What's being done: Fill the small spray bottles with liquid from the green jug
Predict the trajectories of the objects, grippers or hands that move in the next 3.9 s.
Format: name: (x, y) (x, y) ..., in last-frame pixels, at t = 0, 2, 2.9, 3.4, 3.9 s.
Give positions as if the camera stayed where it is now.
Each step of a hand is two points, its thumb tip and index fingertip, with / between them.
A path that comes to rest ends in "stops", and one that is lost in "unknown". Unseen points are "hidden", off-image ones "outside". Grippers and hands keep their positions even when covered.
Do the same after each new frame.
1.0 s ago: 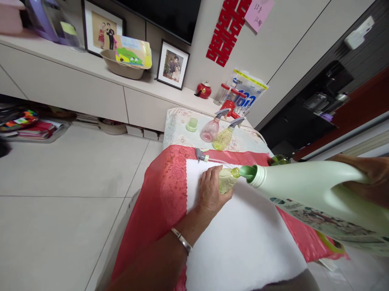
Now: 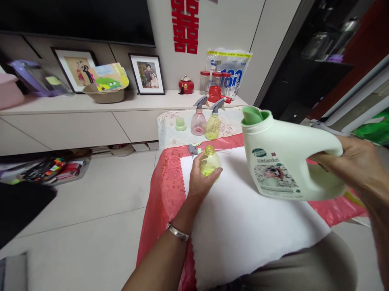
pale green detergent jug: (289, 159) (297, 168) hidden hidden (312, 152)
small yellow spray bottle: (209, 162) (214, 168) (218, 170) stops
left hand: (219, 169)/(206, 154) (220, 176)/(209, 155) (222, 178)/(212, 156) stops
right hand: (309, 156)/(311, 149) (324, 162)/(319, 158) unknown

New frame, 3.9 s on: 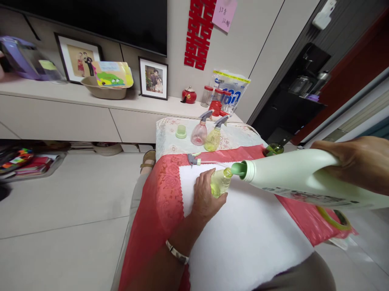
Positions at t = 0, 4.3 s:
pale green detergent jug: (304, 176) (286, 177)
right hand: (325, 171)/(315, 158) (311, 171)/(303, 163)

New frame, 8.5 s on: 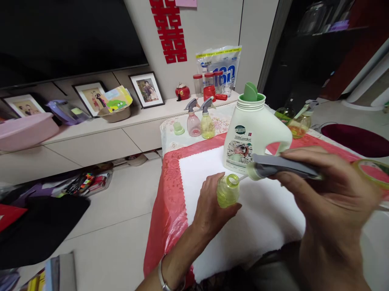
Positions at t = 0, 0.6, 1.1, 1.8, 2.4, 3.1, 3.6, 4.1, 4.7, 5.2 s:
small yellow spray bottle: (228, 192) (228, 191) (230, 190) (224, 192) (223, 194) (225, 196) (224, 196) stops
grey trigger spray head: (283, 167) (244, 169) (243, 170) (234, 174) (229, 173) (225, 177) (221, 181) (217, 176) (218, 171) (220, 172)
left hand: (234, 204)/(226, 175) (235, 204)/(226, 174) (236, 203)/(227, 173) (233, 184)/(227, 176) (224, 182)/(225, 174) (215, 183)/(213, 169) (219, 185)/(219, 176) (214, 183)/(222, 171) (218, 180)/(225, 173) (213, 180)/(215, 172)
right hand: (268, 173)/(279, 156) (245, 173)/(245, 162) (245, 173)/(242, 162) (236, 177)/(232, 167) (235, 175)/(228, 169) (223, 180)/(215, 173) (219, 186)/(223, 178) (221, 185)/(227, 178) (223, 183)/(214, 166) (215, 190)/(220, 175)

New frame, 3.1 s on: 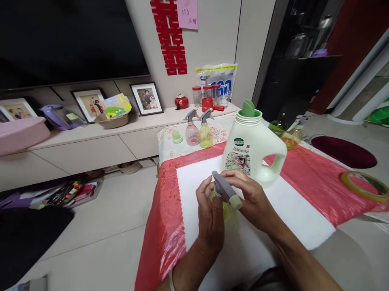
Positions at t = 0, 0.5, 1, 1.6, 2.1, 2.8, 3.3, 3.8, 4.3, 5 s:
grey trigger spray head: (225, 189) (221, 193) (217, 187) (218, 183) (220, 184) (219, 183) (220, 182) (230, 193) (225, 191) (228, 188)
left hand: (215, 195)/(213, 180) (219, 197)/(219, 188) (214, 195)/(221, 182) (218, 192)/(224, 184) (213, 192)/(214, 183) (216, 191)/(208, 178) (211, 191)/(205, 178) (212, 190)/(208, 181) (210, 193)/(212, 181) (210, 191)/(202, 174)
right hand: (223, 192)/(215, 185) (219, 198)/(223, 189) (221, 197)/(226, 190) (223, 195)/(214, 178) (215, 202)/(219, 187) (215, 201)/(218, 188) (221, 198)/(210, 186) (233, 181)/(213, 180) (222, 197)/(216, 187) (223, 196)/(218, 185)

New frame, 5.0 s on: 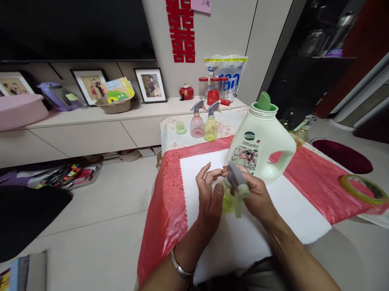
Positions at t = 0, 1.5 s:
small yellow spray bottle: (228, 198) (310, 152)
grey trigger spray head: (236, 179) (334, 133)
left hand: (218, 181)/(210, 165) (242, 196)/(244, 191)
right hand: (231, 187)/(226, 176) (332, 129)/(329, 130)

